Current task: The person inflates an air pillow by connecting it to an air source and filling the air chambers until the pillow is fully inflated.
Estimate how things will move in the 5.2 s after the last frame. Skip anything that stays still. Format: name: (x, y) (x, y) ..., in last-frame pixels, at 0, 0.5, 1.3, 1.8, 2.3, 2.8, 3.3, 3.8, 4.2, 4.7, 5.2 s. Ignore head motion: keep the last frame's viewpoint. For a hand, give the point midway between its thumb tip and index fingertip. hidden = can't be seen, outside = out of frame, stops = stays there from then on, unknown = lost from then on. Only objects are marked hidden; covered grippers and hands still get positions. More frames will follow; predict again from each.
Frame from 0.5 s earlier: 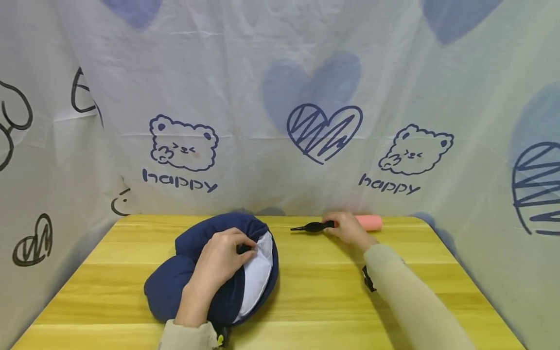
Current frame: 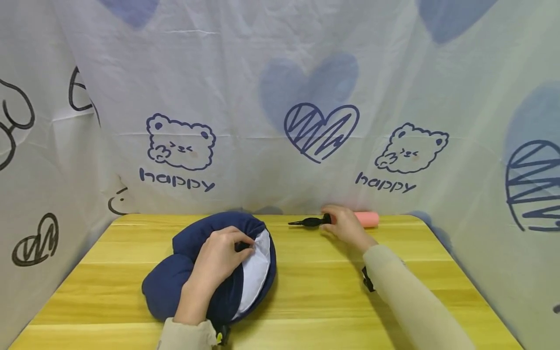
right hand: (316, 216) (305, 216) (260, 234) (258, 239) (257, 242) stops

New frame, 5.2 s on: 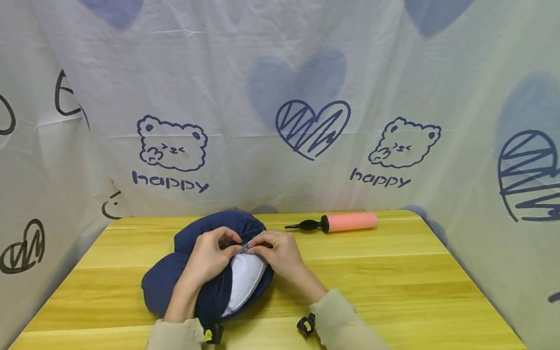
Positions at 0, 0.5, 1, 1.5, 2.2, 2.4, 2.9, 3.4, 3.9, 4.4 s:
left hand: (241, 241) (245, 237) (259, 242) (264, 254) (261, 249) (264, 245) (269, 251) stops
right hand: (248, 243) (252, 242) (266, 235) (264, 240) (270, 227) (270, 230) (270, 232) (273, 232) (275, 236) (277, 237)

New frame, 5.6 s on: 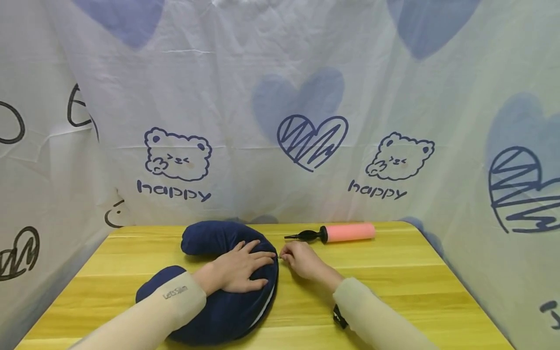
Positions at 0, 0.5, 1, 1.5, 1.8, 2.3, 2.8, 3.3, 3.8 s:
left hand: (271, 266) (273, 264) (272, 264) (269, 262) (266, 261) (261, 255) stops
right hand: (280, 252) (279, 262) (278, 269) (276, 278) (273, 282) (266, 292) (258, 305) (247, 315) (243, 316)

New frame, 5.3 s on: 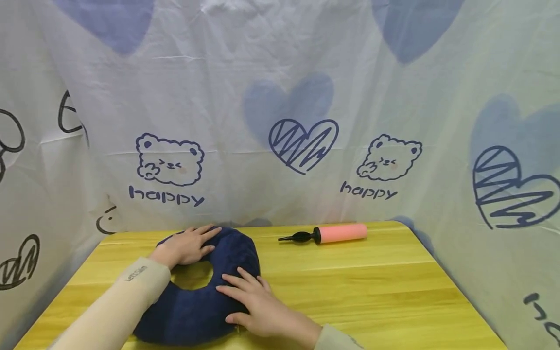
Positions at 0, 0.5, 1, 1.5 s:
navy blue inflatable neck pillow: (213, 290) (221, 290) (226, 285) (237, 283)
left hand: (219, 237) (209, 240) (206, 244) (213, 250)
right hand: (222, 294) (246, 282) (264, 263) (277, 245)

